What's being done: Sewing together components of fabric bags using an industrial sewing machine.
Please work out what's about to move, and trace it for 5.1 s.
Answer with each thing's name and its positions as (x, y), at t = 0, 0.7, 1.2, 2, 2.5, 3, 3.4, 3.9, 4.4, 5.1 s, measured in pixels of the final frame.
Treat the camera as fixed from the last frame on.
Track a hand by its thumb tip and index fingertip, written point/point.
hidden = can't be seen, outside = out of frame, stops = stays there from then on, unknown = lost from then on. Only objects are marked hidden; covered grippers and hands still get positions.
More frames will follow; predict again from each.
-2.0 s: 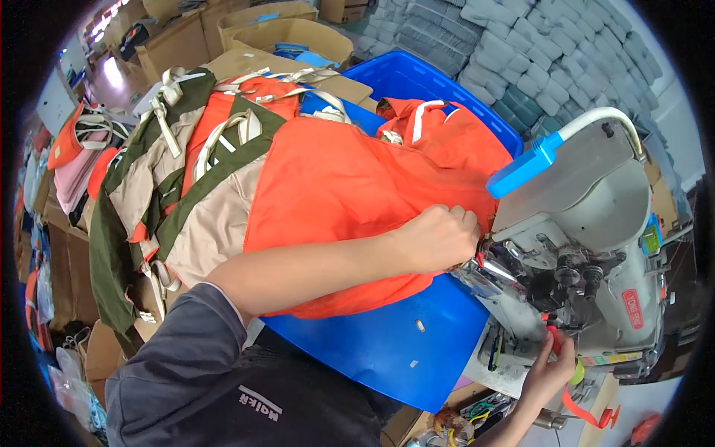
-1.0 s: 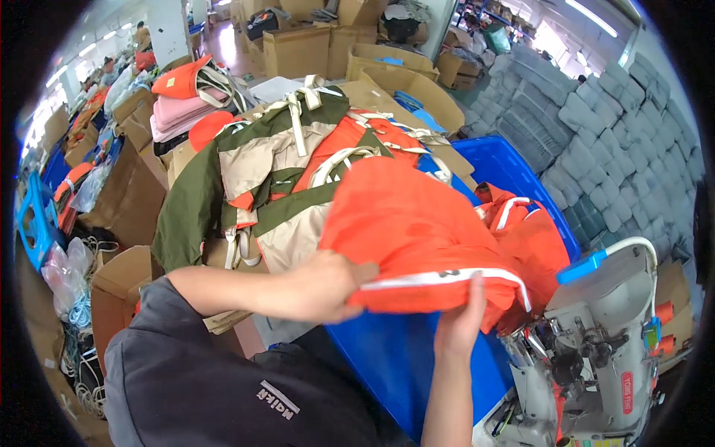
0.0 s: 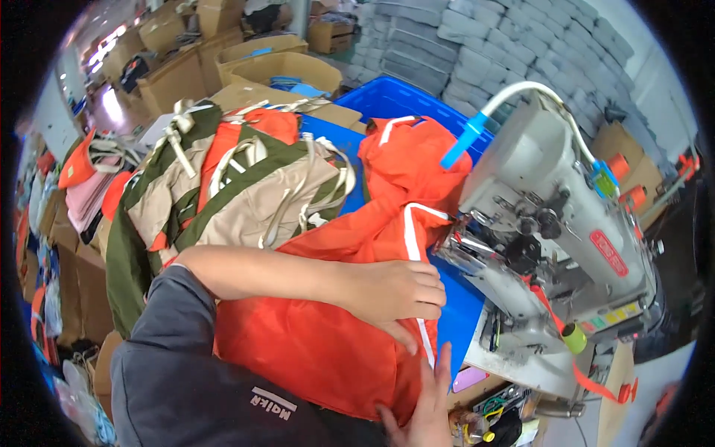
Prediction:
orange-lined fabric bag with white zipper: (335, 324) (357, 301) (364, 296) (389, 297) (349, 298) (350, 295) (345, 305) (348, 306) (347, 308) (351, 312)
left hand: (411, 350)/(429, 312) (426, 257)/(398, 212) (419, 245)/(402, 207) (430, 291)/(454, 261) (435, 306)/(456, 286) (444, 282)/(458, 267) (445, 293)/(463, 277) (440, 301)/(454, 285) (439, 305)/(454, 287) (433, 308)/(449, 287)
right hand: (392, 408)/(433, 354) (392, 364)/(414, 330) (436, 303)/(475, 275) (431, 285)/(448, 270) (442, 297)/(456, 294) (428, 309)/(440, 313) (432, 314)/(440, 320) (419, 319)/(436, 323) (432, 309)/(447, 315) (447, 308)/(458, 307)

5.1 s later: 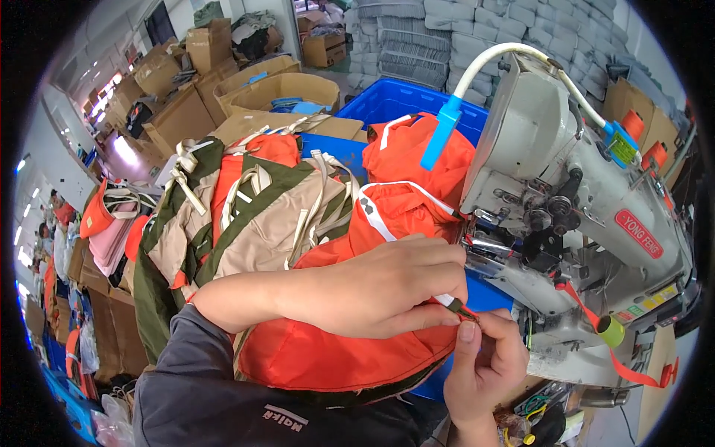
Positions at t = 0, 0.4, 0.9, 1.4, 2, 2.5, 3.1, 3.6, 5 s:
orange-lined fabric bag with white zipper: (352, 337) (355, 335) (374, 302) (374, 299) (379, 293) (380, 293) (379, 292) (380, 291) (373, 266)
left hand: (440, 325)/(455, 302) (453, 314)/(456, 295) (464, 256)/(457, 250) (468, 247)/(449, 254) (464, 244)/(458, 254) (463, 241)/(460, 249) (465, 237)/(465, 243) (466, 227)/(463, 239) (425, 295)/(440, 271)
right hand: (459, 322)/(471, 320) (459, 313)/(470, 311) (474, 258)/(468, 263) (481, 247)/(470, 266) (481, 249)/(470, 271) (480, 247)/(467, 269) (522, 285)/(518, 289) (672, 301)/(681, 296) (451, 274)/(451, 259)

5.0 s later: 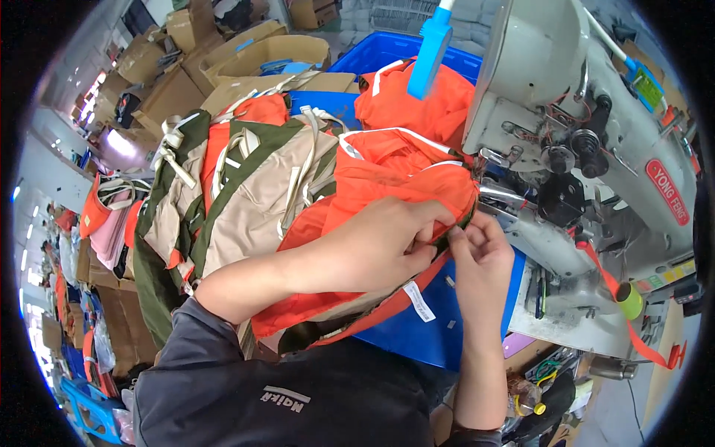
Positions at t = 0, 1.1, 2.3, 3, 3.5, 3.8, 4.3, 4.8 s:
orange-lined fabric bag with white zipper: (369, 223) (375, 212) (370, 251) (382, 239) (387, 236) (387, 240) (391, 228) (396, 205)
left hand: (427, 254)/(445, 226) (456, 239)/(470, 206) (327, 139)/(331, 170) (401, 311)/(444, 265) (412, 301)/(437, 251) (426, 308)/(455, 254) (445, 310)/(463, 252) (456, 267)/(468, 220)
right hand: (458, 229)/(457, 213) (472, 236)/(460, 224) (455, 293)/(506, 271) (442, 292)/(454, 266) (431, 293)/(445, 256) (438, 295)/(450, 262) (462, 281)/(465, 252) (467, 248)/(468, 222)

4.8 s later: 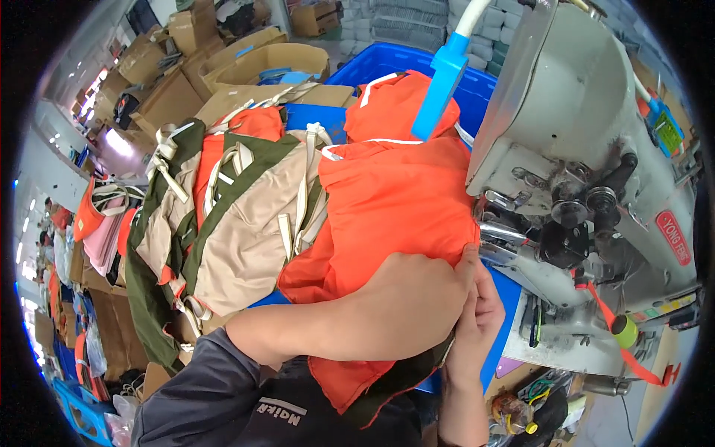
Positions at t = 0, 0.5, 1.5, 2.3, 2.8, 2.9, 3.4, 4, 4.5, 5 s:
orange-lined fabric bag with white zipper: (391, 235) (391, 227) (395, 245) (392, 230) (391, 218) (400, 219) (400, 233) (399, 237) (406, 225) (393, 233)
left hand: (451, 301)/(465, 253) (462, 279)/(458, 263) (448, 302)/(466, 270) (451, 299)/(461, 259) (454, 314)/(467, 258) (413, 366)/(452, 268) (339, 242)/(331, 234) (385, 340)/(425, 307) (396, 278)/(432, 242) (406, 339)/(435, 310)
right hand: (463, 280)/(465, 253) (467, 261)/(468, 232) (460, 292)/(456, 276) (474, 272)/(468, 255) (466, 267)/(469, 243) (463, 274)/(474, 246) (442, 295)/(449, 272) (437, 308)/(437, 288) (468, 265)/(460, 267) (458, 287)/(452, 270)

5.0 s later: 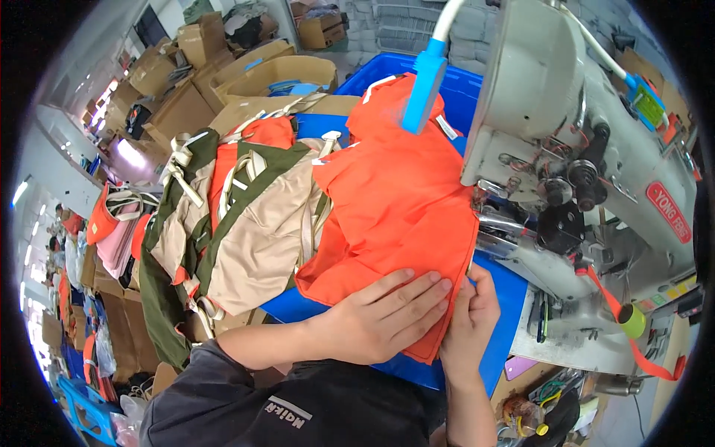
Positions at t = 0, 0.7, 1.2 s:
orange-lined fabric bag with white zipper: (397, 229) (396, 214) (399, 216)
left hand: (411, 331)/(438, 302) (418, 309)/(454, 279) (415, 310)/(451, 277)
right hand: (460, 280)/(455, 263) (470, 262)/(460, 254) (458, 283)/(454, 275)

